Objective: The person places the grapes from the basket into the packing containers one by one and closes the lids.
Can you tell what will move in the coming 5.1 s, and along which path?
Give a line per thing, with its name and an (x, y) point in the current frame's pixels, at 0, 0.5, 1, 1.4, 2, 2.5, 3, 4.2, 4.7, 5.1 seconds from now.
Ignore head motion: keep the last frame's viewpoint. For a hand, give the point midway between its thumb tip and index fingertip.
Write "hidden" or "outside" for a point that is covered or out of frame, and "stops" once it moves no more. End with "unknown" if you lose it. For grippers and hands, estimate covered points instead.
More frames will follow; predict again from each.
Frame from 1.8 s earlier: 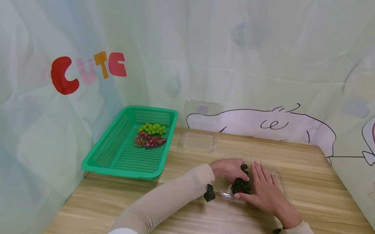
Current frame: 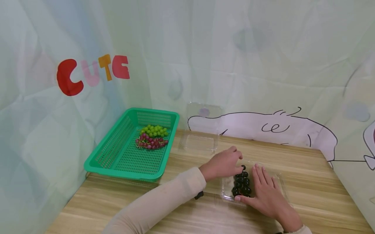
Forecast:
left hand: (234, 163) (231, 158) (223, 153) (217, 149) (207, 143) (197, 137) (190, 132) (159, 124) (154, 126) (152, 128)

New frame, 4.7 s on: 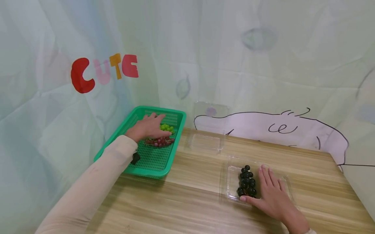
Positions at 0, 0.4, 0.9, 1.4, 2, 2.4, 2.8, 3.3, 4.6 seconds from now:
left hand: (161, 124) (160, 126) (156, 129) (153, 131) (152, 136) (150, 138) (149, 141) (149, 143) (147, 145)

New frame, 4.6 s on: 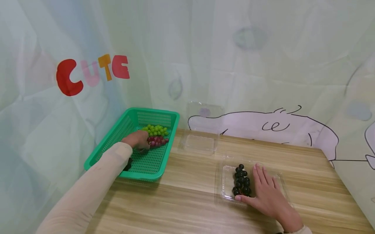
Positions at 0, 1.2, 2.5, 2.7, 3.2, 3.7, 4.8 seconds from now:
left hand: (140, 147) (146, 150) (148, 147) (148, 149) (148, 148) (146, 150) (146, 143)

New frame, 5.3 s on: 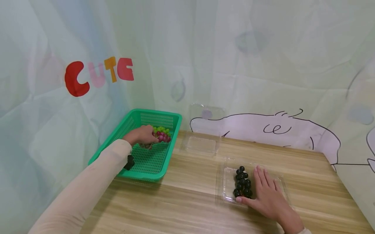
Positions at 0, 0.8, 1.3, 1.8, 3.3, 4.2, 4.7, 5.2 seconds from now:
bunch of red grapes: (156, 138) (155, 135) (154, 133) (154, 132) (157, 130) (165, 130) (172, 132) (179, 134)
left hand: (148, 141) (146, 140) (146, 137) (150, 135) (153, 126) (161, 127) (168, 129) (174, 132)

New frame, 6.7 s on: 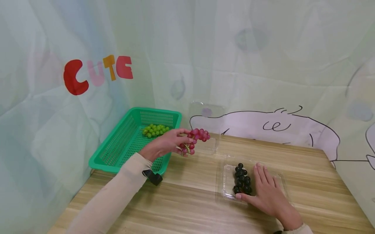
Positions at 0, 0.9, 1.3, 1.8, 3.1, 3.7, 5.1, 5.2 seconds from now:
bunch of red grapes: (193, 140) (206, 145) (212, 153) (216, 154) (220, 154) (222, 154) (229, 158) (229, 158)
left hand: (187, 137) (200, 143) (205, 146) (209, 147) (213, 148) (215, 148) (222, 154) (222, 155)

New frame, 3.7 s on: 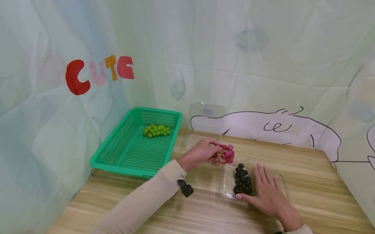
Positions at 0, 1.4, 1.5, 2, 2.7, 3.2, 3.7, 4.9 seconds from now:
bunch of red grapes: (223, 155) (230, 158) (229, 158) (231, 160) (232, 161) (232, 164) (234, 166) (237, 175)
left hand: (215, 149) (222, 155) (222, 155) (222, 155) (224, 158) (226, 160) (228, 161) (229, 169)

